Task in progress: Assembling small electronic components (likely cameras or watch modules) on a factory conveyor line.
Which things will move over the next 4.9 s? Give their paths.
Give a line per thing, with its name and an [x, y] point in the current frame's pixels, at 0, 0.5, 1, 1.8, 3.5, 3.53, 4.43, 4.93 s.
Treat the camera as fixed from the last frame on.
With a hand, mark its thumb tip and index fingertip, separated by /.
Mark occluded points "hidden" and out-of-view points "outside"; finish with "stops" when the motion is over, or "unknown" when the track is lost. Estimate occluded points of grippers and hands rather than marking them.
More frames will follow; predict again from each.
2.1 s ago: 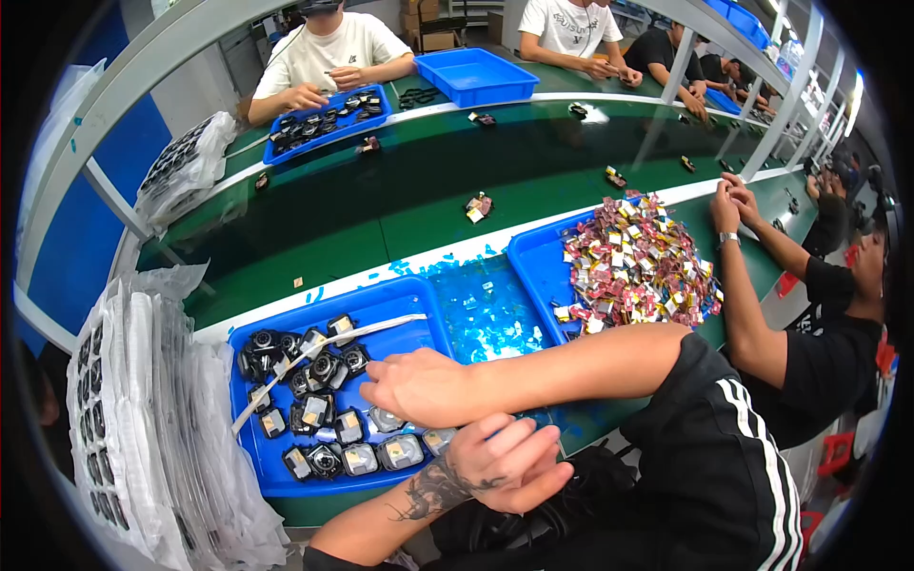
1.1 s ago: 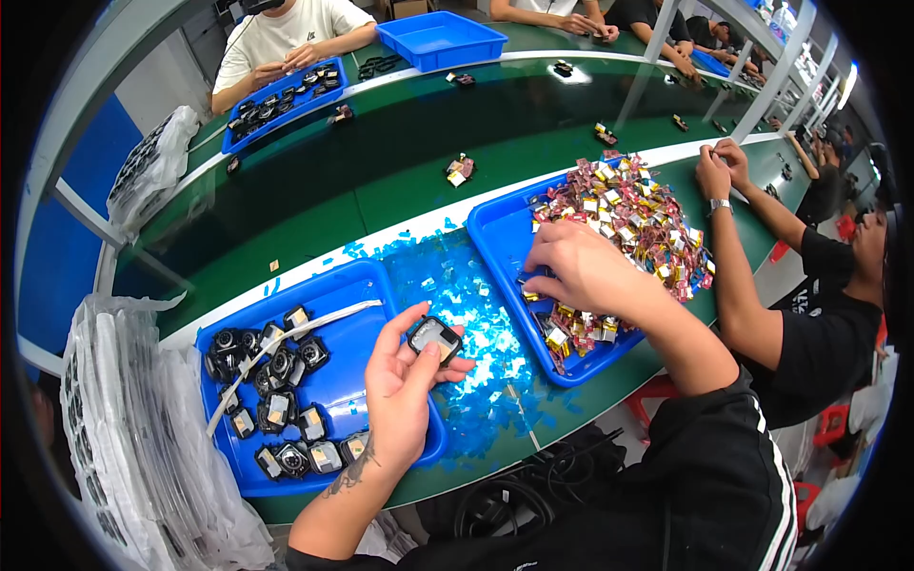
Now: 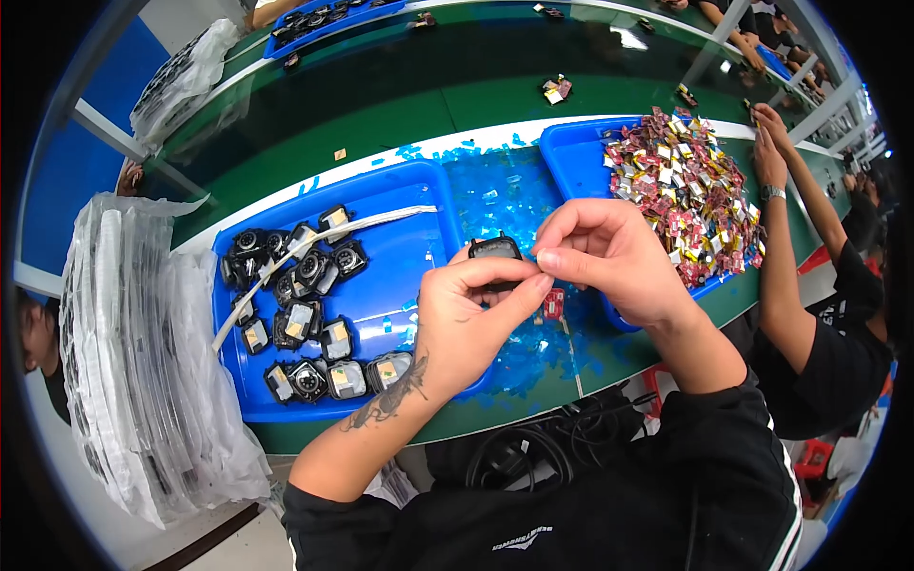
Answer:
black plastic camera housing: [494, 257] [490, 252] [495, 258] [495, 257] [532, 244] [532, 245] [561, 270] [530, 233]
red circuit board with battery: [553, 303] [545, 300] [542, 311] [539, 315] [553, 286] [553, 287] [576, 317] [539, 290]
left hand: [543, 285]/[541, 278] [538, 280]/[538, 273] [543, 293]/[539, 284] [539, 288]/[542, 285] [525, 278]/[528, 233] [527, 279]/[529, 231] [534, 298]/[544, 249] [505, 266]/[497, 206]
right hand: [545, 260]/[545, 253] [541, 270]/[553, 257] [572, 266]/[578, 248] [559, 285]/[540, 254] [552, 267]/[552, 249] [553, 266]/[554, 248] [558, 285]/[608, 267] [550, 309]/[551, 250]

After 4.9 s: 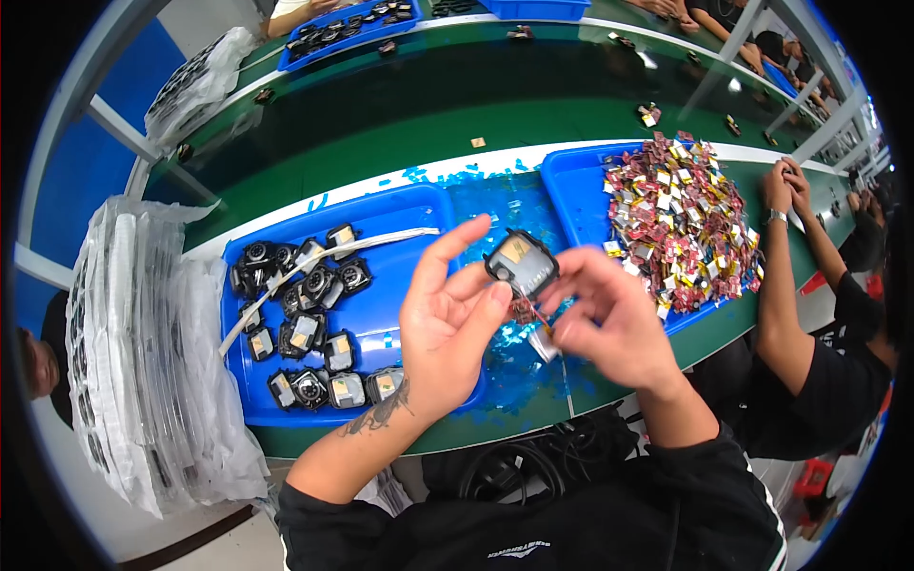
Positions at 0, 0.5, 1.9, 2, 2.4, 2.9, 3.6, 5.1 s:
black plastic camera housing: [521, 264] [522, 298] [544, 315] [547, 313] [554, 301] [499, 127] [556, 112] [556, 112]
red circuit board with battery: [528, 317] [543, 332] [555, 352] [556, 352] [553, 331] [505, 140] [541, 109] [541, 109]
black plastic camera housing: [432, 323] [432, 323] [432, 323] [432, 323] [432, 323] [432, 323] [432, 323] [522, 290]
left hand: [500, 291]/[495, 234] [513, 324]/[532, 297] [542, 347]/[552, 326] [546, 346]/[560, 312] [544, 336]/[555, 284] [473, 314]/[472, 280] [426, 330]/[410, 294] [510, 301]/[517, 268]
right hand: [542, 332]/[546, 276] [559, 338]/[577, 323] [565, 348]/[580, 315] [564, 343]/[581, 312] [564, 320]/[586, 287] [513, 132]/[514, 99] [610, 96]/[599, 70] [665, 270]/[664, 267]

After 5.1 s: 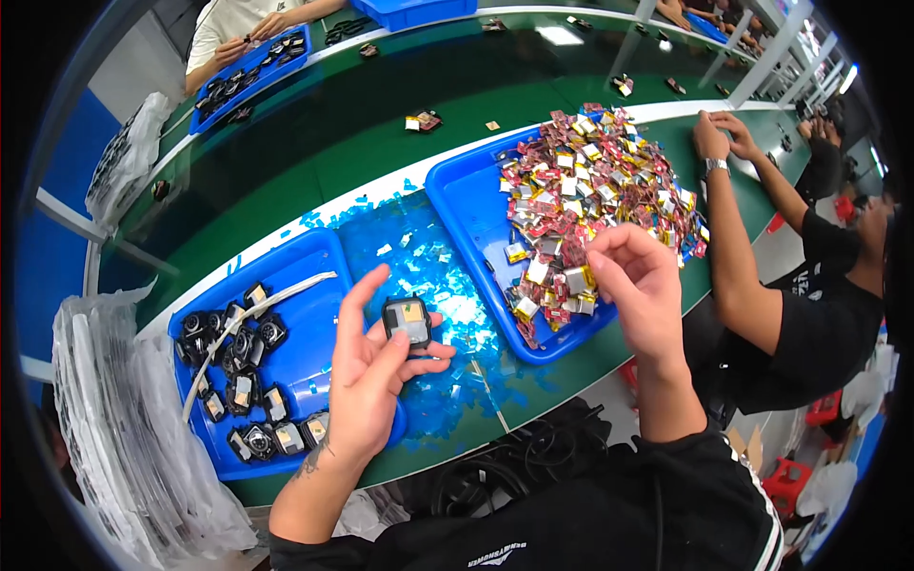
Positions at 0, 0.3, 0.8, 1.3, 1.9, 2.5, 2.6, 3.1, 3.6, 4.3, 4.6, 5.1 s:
black plastic camera housing: [407, 323] [394, 318] [370, 326] [371, 328] [369, 331] [418, 343] [416, 342] [407, 337] [390, 323] [426, 320] [426, 328] [428, 344]
red circuit board with battery: [578, 283] [489, 333] [442, 345] [439, 355] [434, 375] [466, 385] [467, 382] [460, 370] [458, 358] [448, 362] hidden hidden
left hand: [407, 332]/[413, 295] [451, 357]/[442, 312] [406, 338]/[427, 331] [399, 342]/[422, 336] [421, 363]/[413, 358] [454, 388]/[446, 375] [454, 383]/[445, 374] [446, 375]/[442, 369] [402, 340]/[401, 287] [426, 357]/[427, 294] [427, 364]/[428, 301] [422, 376]/[422, 308]
right hand: [579, 262]/[577, 259] [499, 323]/[495, 319] [465, 356]/[462, 309] [458, 369]/[455, 314] [466, 366]/[448, 334] [459, 364]/[458, 356] [457, 360]/[457, 354] [461, 352]/[430, 334] [471, 346]/[477, 316] [443, 342]/[439, 335] [437, 351]/[437, 347] [431, 354]/[463, 336]

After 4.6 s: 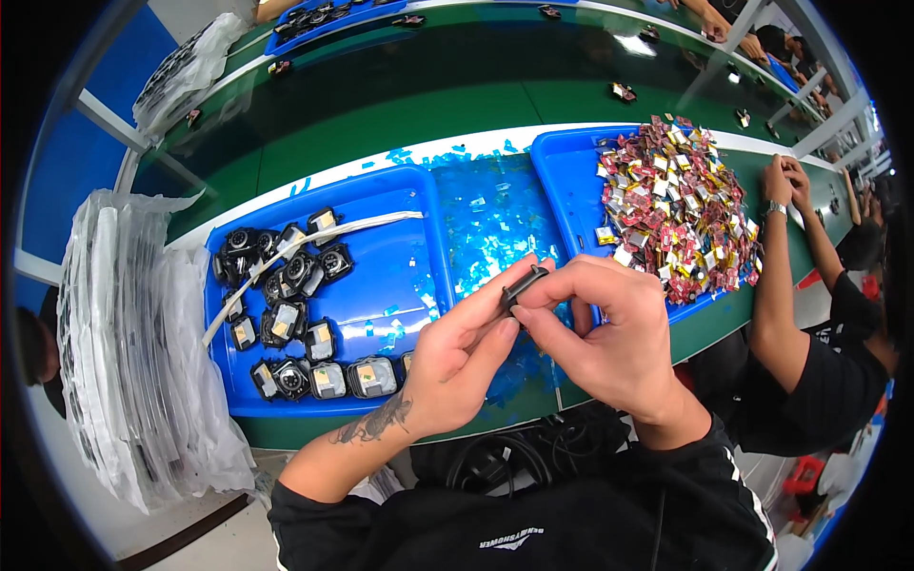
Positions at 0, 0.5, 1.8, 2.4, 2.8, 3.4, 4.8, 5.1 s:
black plastic camera housing: [524, 287] [528, 304] [518, 298] [519, 296] [481, 151] [527, 96] stops
red circuit board with battery: hidden hidden [541, 324] [536, 329] [504, 169] [539, 91] stops
black plastic camera housing: hidden hidden hidden hidden [377, 378] [377, 378] [466, 278] [454, 268]
left hand: [514, 325]/[525, 261] [511, 335]/[524, 266] [517, 334]/[528, 271] [511, 322]/[524, 262] [495, 299]/[443, 219] [558, 366]/[593, 351] [480, 280]/[483, 249] [492, 293]/[506, 272]
right hand: [531, 312]/[537, 308] [527, 314]/[570, 301] [535, 321]/[549, 290] [530, 312]/[545, 262] [498, 160]/[498, 116] [508, 79]/[506, 60] [595, 242]/[600, 234] [602, 259]/[602, 242]

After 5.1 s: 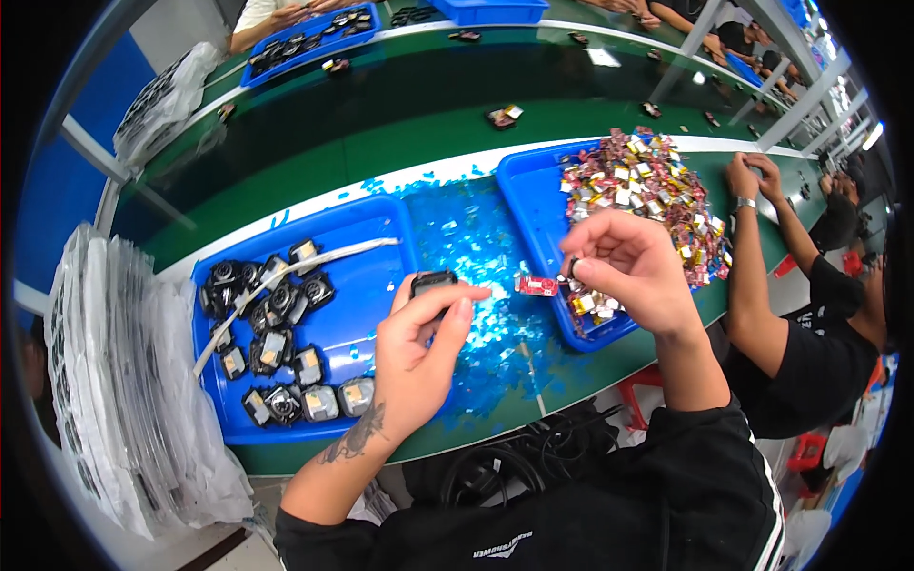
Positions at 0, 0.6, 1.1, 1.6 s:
black plastic camera housing: [433, 288] [456, 298] [444, 295] [454, 297]
red circuit board with battery: [538, 285] [503, 314] [492, 313] [498, 332]
left hand: [469, 310]/[481, 288] [507, 330]/[505, 315] [485, 312]/[489, 300] [483, 313]/[497, 302]
right hand: [571, 269]/[570, 253] [515, 301]/[512, 292] [514, 299]/[521, 288] [499, 304]/[484, 282]

